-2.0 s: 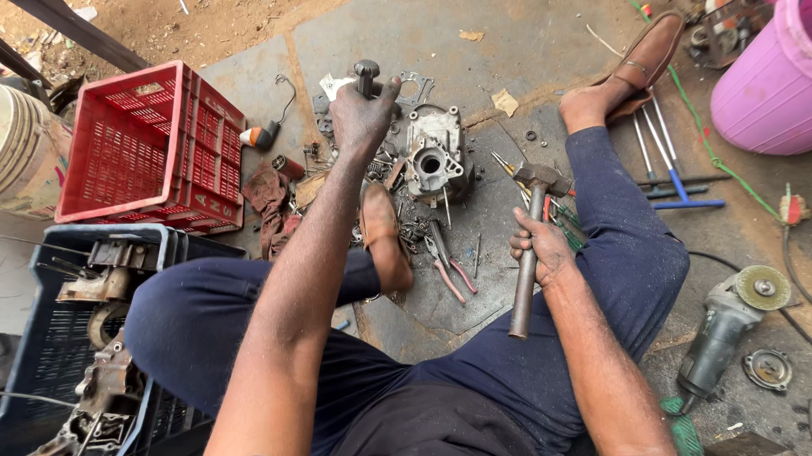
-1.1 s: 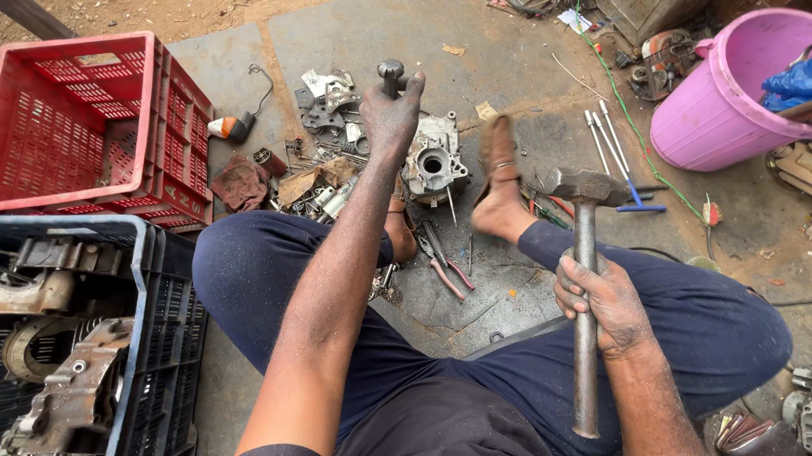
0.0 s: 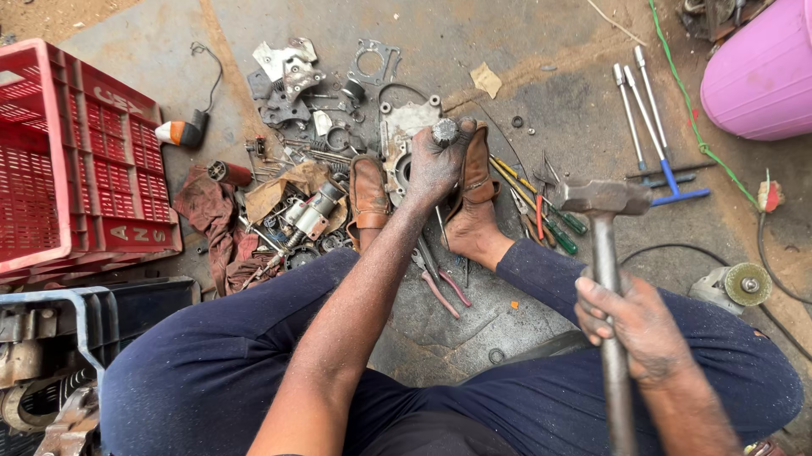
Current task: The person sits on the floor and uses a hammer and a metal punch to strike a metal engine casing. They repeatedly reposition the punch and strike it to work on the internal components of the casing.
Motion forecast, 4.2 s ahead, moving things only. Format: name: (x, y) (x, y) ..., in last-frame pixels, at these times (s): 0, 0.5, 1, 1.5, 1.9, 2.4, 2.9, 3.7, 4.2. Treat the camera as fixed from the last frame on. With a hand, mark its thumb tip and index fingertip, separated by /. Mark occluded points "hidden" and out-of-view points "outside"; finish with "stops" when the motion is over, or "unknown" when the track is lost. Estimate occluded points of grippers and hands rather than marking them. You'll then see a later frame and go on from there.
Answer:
steel sledge hammer: (609, 289) (614, 176) (609, 237) (588, 242) (569, 222) (724, 158) (640, 242) outside (670, 255)
metal punch: (441, 139) (431, 152) (446, 149) (461, 134) (455, 159) (471, 153) (481, 152) (481, 155) (511, 173)
left hand: (473, 125)/(466, 144) (462, 133)/(460, 145) (476, 131)/(466, 145) (489, 121)/(477, 141) (486, 137)/(482, 133) (490, 142)/(485, 128) (497, 149)/(495, 139) (498, 157)/(491, 146) (547, 156)/(526, 163)
right hand: (582, 286)/(588, 291) (576, 171)/(588, 177) (577, 233)/(590, 243) (553, 256)/(563, 253) (561, 212)/(547, 227) (508, 193)/(530, 209) (631, 213)/(638, 240) (469, 213)/(489, 228) (679, 241)/(646, 265)

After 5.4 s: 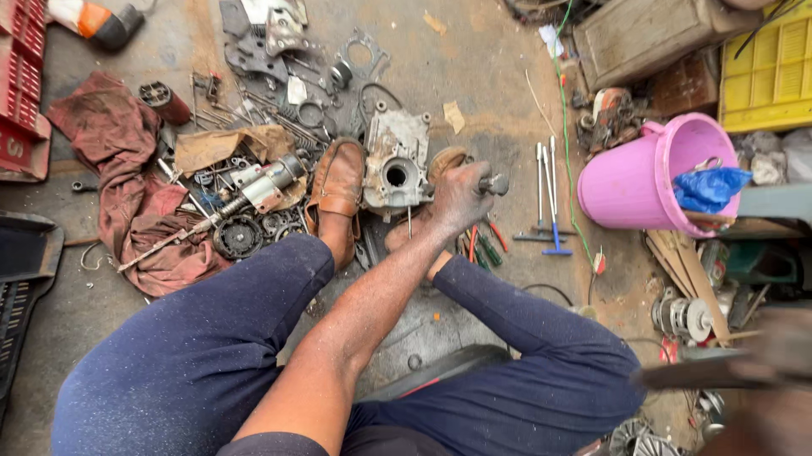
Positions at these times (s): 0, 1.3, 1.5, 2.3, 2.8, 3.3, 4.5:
steel sledge hammer: (730, 374) (539, 279) (653, 296) (683, 327) (723, 388) (688, 303) (592, 292)
left hand: (488, 195)/(484, 184) (494, 206)/(493, 198) (486, 199)/(484, 190) (502, 198)/(495, 194) (495, 206)/(493, 193) (489, 199)/(486, 189) (489, 201)/(485, 191)
right hand: (540, 256)/(526, 275) (561, 299)/(545, 310) (580, 308)/(562, 317) (712, 348)/(645, 328) (540, 253)/(523, 269) (597, 302)/(570, 315) (610, 301)/(570, 313)

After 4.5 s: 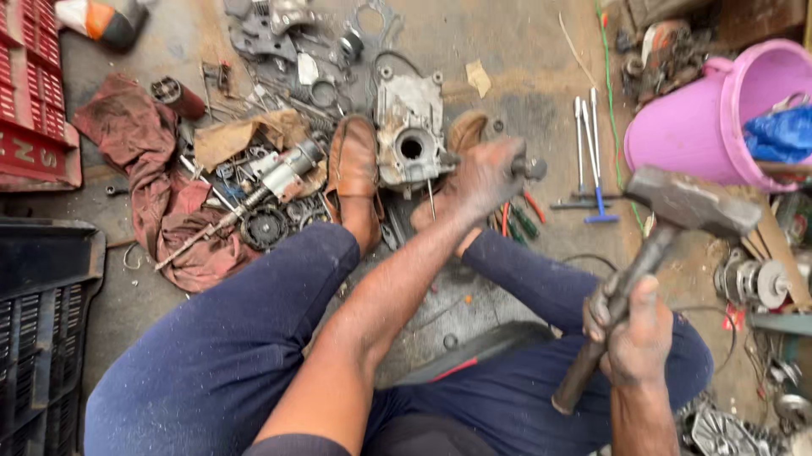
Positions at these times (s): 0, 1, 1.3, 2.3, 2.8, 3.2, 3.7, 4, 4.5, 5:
steel sledge hammer: (637, 272) (641, 255) (716, 347) (595, 264) (606, 272) (597, 263) (605, 269) (685, 320) (595, 274) (677, 285)
metal punch: (492, 165) (498, 162) (495, 166) (490, 169) (487, 139) (485, 154) (490, 169) (493, 172) (487, 164) (493, 170)
left hand: (519, 169)/(515, 159) (521, 164)/(519, 156) (521, 169)/(519, 153) (516, 190)/(516, 175) (513, 144)/(505, 142) (517, 162)/(509, 153) (520, 181)/(521, 173) (521, 184)/(520, 175) (516, 176)/(517, 167) (533, 178)/(527, 166)
right hand: (658, 284)/(610, 294) (593, 258)/(578, 271) (616, 260)/(584, 271) (611, 273)/(573, 286) (624, 282)/(578, 292) (617, 272)/(571, 284) (624, 283)/(572, 291) (679, 303)/(618, 301) (605, 289)/(567, 295) (710, 308)/(639, 302)

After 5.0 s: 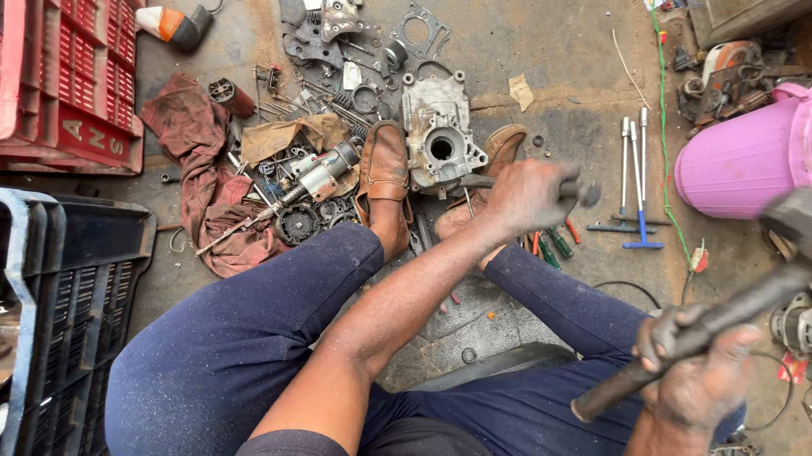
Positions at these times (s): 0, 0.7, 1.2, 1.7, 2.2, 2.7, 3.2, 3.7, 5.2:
steel sledge hammer: (730, 317) (586, 283) (560, 278) (548, 273) (547, 284) (551, 302) (554, 312) (547, 310) (518, 327)
metal punch: (530, 187) (378, 101) (399, 105) (406, 111) (399, 53) (425, 116) (407, 140) (418, 134) (429, 145)
left hand: (572, 197)/(566, 184) (432, 109)/(385, 102) (436, 133)/(410, 93) (444, 137)/(419, 89) (428, 59)/(411, 85) (465, 104)/(451, 126) (436, 118)/(412, 130) (453, 114)/(429, 132) (460, 133)/(450, 147)
right hand: (769, 344)/(686, 333) (590, 285)/(564, 293) (558, 275)/(539, 290) (542, 271)/(528, 288) (537, 276)/(529, 296) (541, 292)/(535, 311) (544, 298)/(536, 317) (539, 298)/(529, 313) (493, 330)/(500, 339)

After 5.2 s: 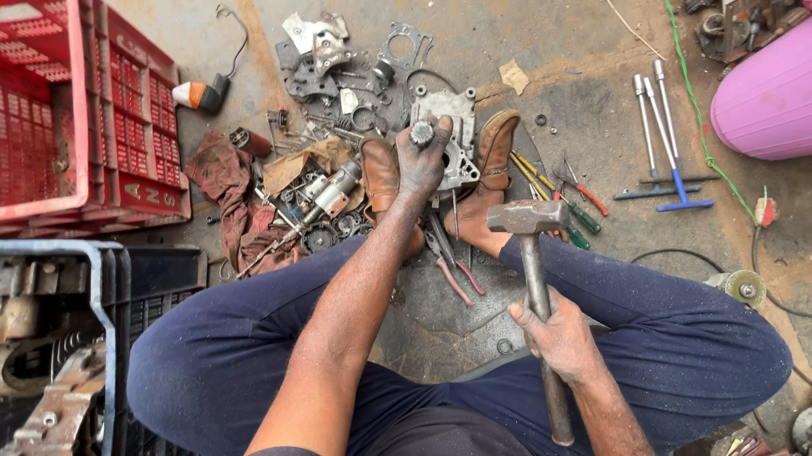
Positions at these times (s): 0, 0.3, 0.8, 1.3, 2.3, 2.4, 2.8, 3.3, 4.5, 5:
steel sledge hammer: (539, 298) (545, 298) (537, 294) (537, 295) (542, 298) (541, 297) (542, 298) (547, 278) (785, 161) (580, 200)
metal punch: (421, 138) (408, 130) (378, 153) (389, 143) (436, 86) (438, 85) (447, 91) (435, 108) (444, 102) (452, 114)
left hand: (446, 120)/(444, 135) (440, 104)/(441, 124) (425, 143)/(402, 140) (415, 140)/(410, 136) (465, 74)/(457, 103) (468, 74)/(458, 102) (478, 79)/(458, 109) (468, 94)/(454, 124) (475, 100)/(455, 121) (485, 112)/(467, 132)
right hand: (511, 304)/(523, 313) (516, 310)/(532, 319) (509, 303)/(524, 312) (509, 305)/(524, 316) (513, 304)/(527, 315) (513, 302)/(527, 314) (514, 303)/(527, 313) (519, 289)/(531, 297) (774, 214)/(702, 202) (588, 205)/(558, 214)

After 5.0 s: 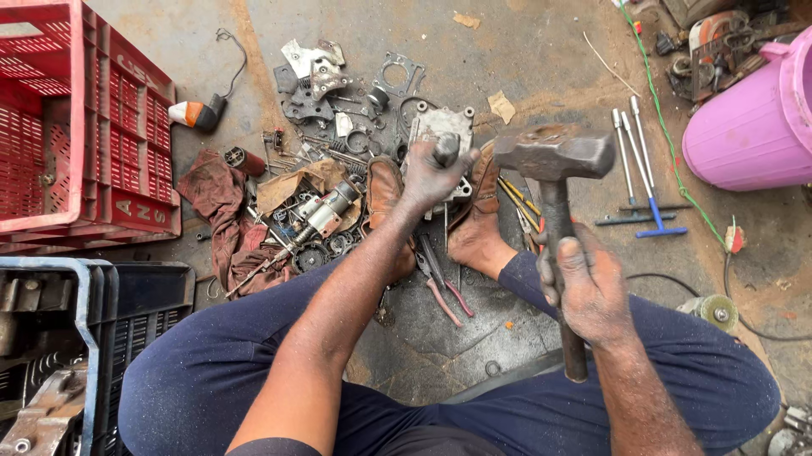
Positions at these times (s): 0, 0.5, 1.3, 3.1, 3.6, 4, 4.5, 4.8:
steel sledge hammer: (560, 234) (536, 221) (741, 294) (549, 317) (517, 322) (497, 347) (490, 352) (487, 352)
metal punch: (443, 152) (457, 169) (462, 167) hidden hidden hidden (127, 244) (125, 238)
left hand: (472, 152)/(455, 169) (475, 164)/(472, 156) (480, 169)/(475, 162) (299, 224)/(290, 238) unknown
right hand: (566, 239)/(540, 246) (533, 215)/(537, 241) (574, 193)/(567, 209) (521, 334)/(536, 336) (498, 332)/(510, 338) (473, 348)/(484, 360) (467, 351)/(477, 363) (465, 352)/(475, 364)

